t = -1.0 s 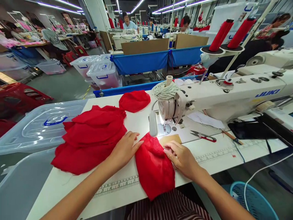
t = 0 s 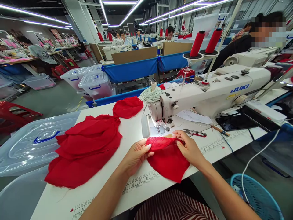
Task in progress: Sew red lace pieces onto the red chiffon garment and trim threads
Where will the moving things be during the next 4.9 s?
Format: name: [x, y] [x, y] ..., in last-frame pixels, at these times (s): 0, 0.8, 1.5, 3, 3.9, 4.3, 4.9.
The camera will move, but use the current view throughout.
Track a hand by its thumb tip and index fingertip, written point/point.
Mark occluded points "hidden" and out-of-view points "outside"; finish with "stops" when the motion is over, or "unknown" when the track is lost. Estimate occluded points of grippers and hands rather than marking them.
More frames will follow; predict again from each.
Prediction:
red lace and chiffon piece: [167, 158] [162, 161] [161, 161] [164, 165] [160, 162] [160, 162] [157, 166]
red-handled thread snips: [195, 133] [195, 133] [195, 133] [195, 133] [192, 131] [194, 133] [161, 147]
left hand: [154, 144]/[158, 139] [150, 140]/[153, 142] [154, 145]/[153, 144] [157, 150]/[160, 150] [155, 145]/[154, 148] [152, 142]/[153, 145] [151, 143]/[150, 153]
right hand: [178, 140]/[173, 134] [162, 143]/[160, 145] [164, 142]/[161, 144] [162, 144]/[158, 140] [188, 131]/[187, 129] [190, 132]/[192, 134] [160, 148]/[154, 140]

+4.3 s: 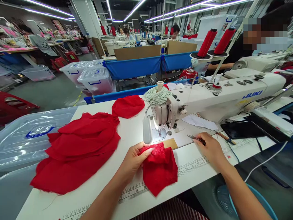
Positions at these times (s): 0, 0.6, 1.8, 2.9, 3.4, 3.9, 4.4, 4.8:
red lace and chiffon piece: [160, 168] [157, 171] [157, 171] [157, 173] [161, 174] [159, 176] stops
red-handled thread snips: [198, 139] [163, 154] [163, 156] [162, 155] [168, 151] [169, 153] [164, 157] [163, 156]
left hand: [154, 148]/[155, 151] [153, 149]/[151, 161] [153, 150]/[151, 162] [158, 154]/[156, 167] [158, 157]/[159, 156] [159, 154]/[159, 156] [157, 151]/[158, 152] [157, 151]/[158, 154]
right hand: [195, 139]/[196, 141] [163, 157]/[156, 146] [164, 159]/[156, 149] [165, 155]/[164, 157] [162, 150]/[160, 152] [162, 151]/[161, 153] [165, 161]/[157, 152] [165, 160]/[156, 152]

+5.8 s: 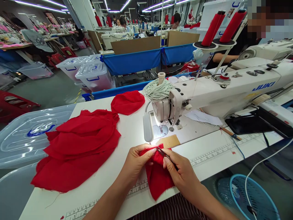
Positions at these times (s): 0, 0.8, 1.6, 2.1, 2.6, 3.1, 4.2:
left hand: [158, 150]/[159, 151] [158, 151]/[159, 152] [159, 150]/[160, 154] [159, 150]/[161, 155] [157, 148]/[161, 155] [157, 148]/[161, 156] [159, 150]/[159, 163]
right hand: [166, 158]/[158, 156] [166, 159]/[162, 163] [167, 157]/[163, 162] [166, 158]/[163, 163] [167, 158]/[163, 164] [167, 158]/[163, 162] [166, 156]/[161, 158]

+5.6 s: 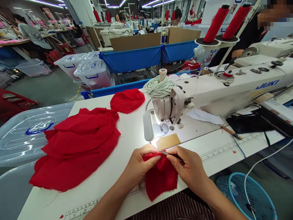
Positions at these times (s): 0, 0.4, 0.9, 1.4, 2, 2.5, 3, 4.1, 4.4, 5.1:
red lace and chiffon piece: [161, 175] [163, 178] [162, 178] [161, 179] [161, 179] [161, 179] [163, 180] [166, 185] [166, 187] [169, 182]
red-handled thread snips: [172, 155] [175, 156] [173, 151] [175, 157] [172, 159] [170, 159] [176, 162] [207, 139] stops
left hand: [162, 156]/[165, 156] [167, 161]/[159, 153] [165, 159]/[162, 159] [159, 150]/[157, 158] [159, 149]/[157, 155] [157, 147]/[156, 154] [157, 147]/[157, 153] [161, 154]/[157, 153] [163, 154]/[158, 152] [163, 148]/[157, 147]
right hand: [170, 155]/[167, 156] [163, 156]/[166, 160] [164, 153]/[167, 158] [169, 159]/[166, 158] [166, 160]/[161, 159] [167, 157]/[162, 159] [171, 162]/[166, 162] [168, 165]/[162, 158] [169, 155]/[166, 155] [165, 144]/[167, 146]

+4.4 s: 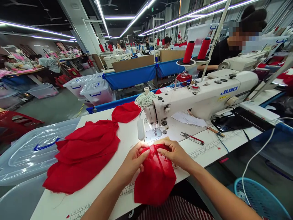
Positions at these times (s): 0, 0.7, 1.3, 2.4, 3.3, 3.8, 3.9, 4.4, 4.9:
red lace and chiffon piece: [155, 175] [158, 173] [157, 171] [155, 168] [156, 170] [155, 170] [154, 169] stops
left hand: [152, 149]/[150, 150] [153, 145]/[149, 146] [149, 141]/[145, 148] [147, 144]/[146, 148] [150, 145]/[151, 151] [151, 149]/[148, 156] [148, 147]/[145, 152] [148, 146]/[148, 153] [152, 147]/[149, 154]
right hand: [157, 149]/[156, 151] [155, 142]/[157, 144] [154, 139]/[155, 143] [157, 136]/[155, 144] [154, 144]/[158, 146] [152, 149]/[155, 150] [151, 151]/[155, 152] [158, 138]/[157, 151] [154, 150]/[152, 150]

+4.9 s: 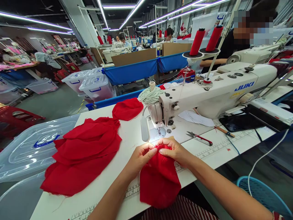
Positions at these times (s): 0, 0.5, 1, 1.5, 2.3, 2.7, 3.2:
red lace and chiffon piece: [159, 176] [159, 179] [159, 184] [161, 186] [163, 179] stops
white paper strip: [196, 118] [196, 118] [196, 118] [196, 118] [197, 115] [179, 125] [176, 125]
left hand: [157, 148]/[154, 155] [155, 150]/[155, 150] [157, 153]/[157, 155] [155, 156]/[157, 157] stops
right hand: [159, 151]/[157, 151] [155, 149]/[156, 149] [158, 155]/[162, 157] [157, 157]/[160, 155] [175, 123]/[175, 122] [174, 136]/[169, 139] [175, 139]/[163, 136]

